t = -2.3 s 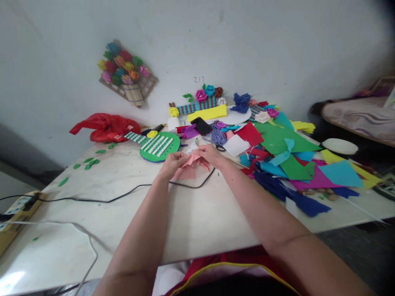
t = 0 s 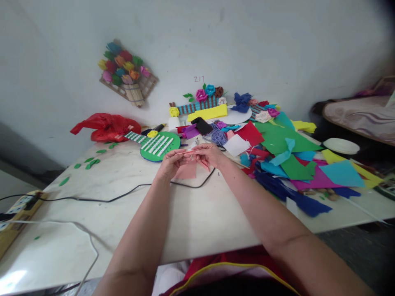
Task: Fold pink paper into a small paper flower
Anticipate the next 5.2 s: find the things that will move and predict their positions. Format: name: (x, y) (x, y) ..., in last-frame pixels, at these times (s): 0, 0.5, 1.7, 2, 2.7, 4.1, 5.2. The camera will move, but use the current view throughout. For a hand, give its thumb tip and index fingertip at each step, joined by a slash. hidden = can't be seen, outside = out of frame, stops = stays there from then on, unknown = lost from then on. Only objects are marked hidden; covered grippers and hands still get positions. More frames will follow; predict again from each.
right hand: (195, 152)/(193, 150) (198, 147)/(195, 151) (192, 155)/(191, 155) (193, 155)/(196, 160) (192, 151)/(193, 156) (191, 152)/(198, 159) (194, 153)/(198, 157)

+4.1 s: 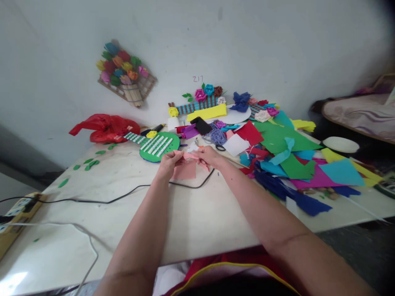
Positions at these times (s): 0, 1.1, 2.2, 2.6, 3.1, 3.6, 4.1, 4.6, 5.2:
pink paper folded into a narrow strip: (189, 155) (186, 154) (188, 157) (188, 156) (187, 156) (184, 154) (184, 153) (185, 148) (195, 153)
left hand: (184, 153)/(182, 156) (180, 151)/(179, 155) (187, 154)/(185, 159) (187, 154)/(185, 158) (186, 154)/(184, 158) (178, 148)/(177, 155) (179, 149)/(177, 156) (171, 146)/(176, 152) (183, 165)/(184, 161)
right hand: (190, 152)/(198, 160) (193, 153)/(197, 157) (187, 157)/(192, 163) (187, 156)/(191, 161) (187, 158)/(186, 161) (187, 157)/(191, 161) (188, 155)/(193, 159) (194, 150)/(195, 153) (202, 152)/(200, 154)

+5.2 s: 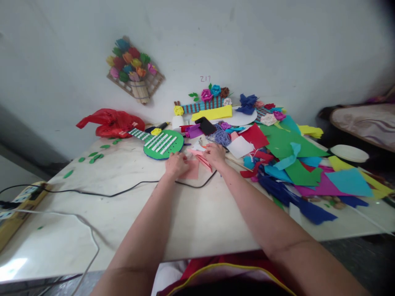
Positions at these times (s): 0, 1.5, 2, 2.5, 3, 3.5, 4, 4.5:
left hand: (186, 164)/(187, 160) (184, 152)/(181, 146) (186, 151)/(183, 151) (189, 155)/(187, 146) (189, 157)/(187, 157) (188, 155)/(191, 151) (189, 155)/(185, 157) (188, 155)/(188, 154)
right hand: (206, 153)/(203, 154) (195, 153)/(200, 156) (196, 151)/(201, 155) (196, 153)/(197, 156) (198, 154)/(194, 153) (199, 156)/(193, 152) (199, 155)/(194, 151) (198, 153)/(195, 154)

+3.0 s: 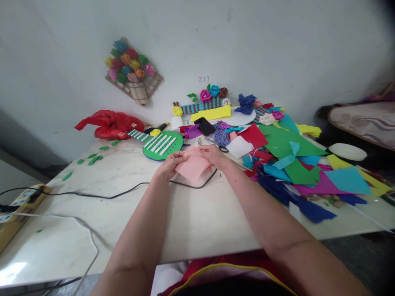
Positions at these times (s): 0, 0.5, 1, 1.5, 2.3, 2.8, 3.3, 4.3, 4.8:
right hand: (197, 154)/(193, 153) (199, 156)/(192, 152) (198, 155)/(193, 151) (197, 153)/(195, 154) (200, 154)/(194, 153) (197, 152)/(195, 153) (195, 153)/(200, 157) (194, 154)/(202, 158) (200, 145)/(202, 155)

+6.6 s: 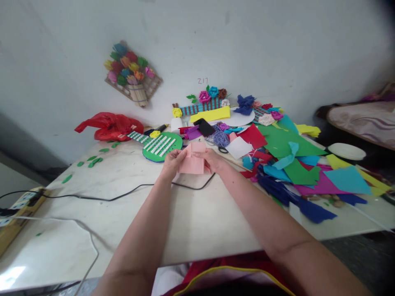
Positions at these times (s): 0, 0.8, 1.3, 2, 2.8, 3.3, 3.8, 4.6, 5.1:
right hand: (193, 153)/(194, 153) (191, 164)/(193, 161) (190, 164)/(193, 160) (194, 154)/(196, 157) (195, 152)/(195, 154) (196, 153)/(192, 150) (197, 156)/(189, 155) (197, 158)/(188, 158) (196, 153)/(189, 156)

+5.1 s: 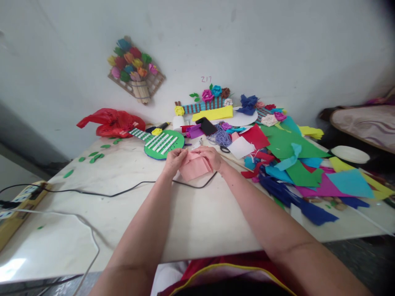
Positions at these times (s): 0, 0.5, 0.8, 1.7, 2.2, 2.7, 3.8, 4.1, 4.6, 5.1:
left hand: (188, 150)/(187, 156) (191, 150)/(188, 157) (190, 150)/(188, 156) (191, 152)/(188, 159) (192, 153)/(189, 159) (189, 150)/(186, 157) (193, 152)/(188, 159) (194, 153)/(189, 159) (189, 148)/(185, 155) (182, 145)/(180, 153)
right hand: (199, 152)/(191, 155) (193, 156)/(201, 161) (193, 159)/(202, 161) (190, 161)/(195, 163) (191, 160)/(199, 162) (193, 153)/(202, 159) (195, 154)/(198, 160) (194, 155)/(197, 160) (195, 153)/(199, 158) (196, 149)/(198, 155)

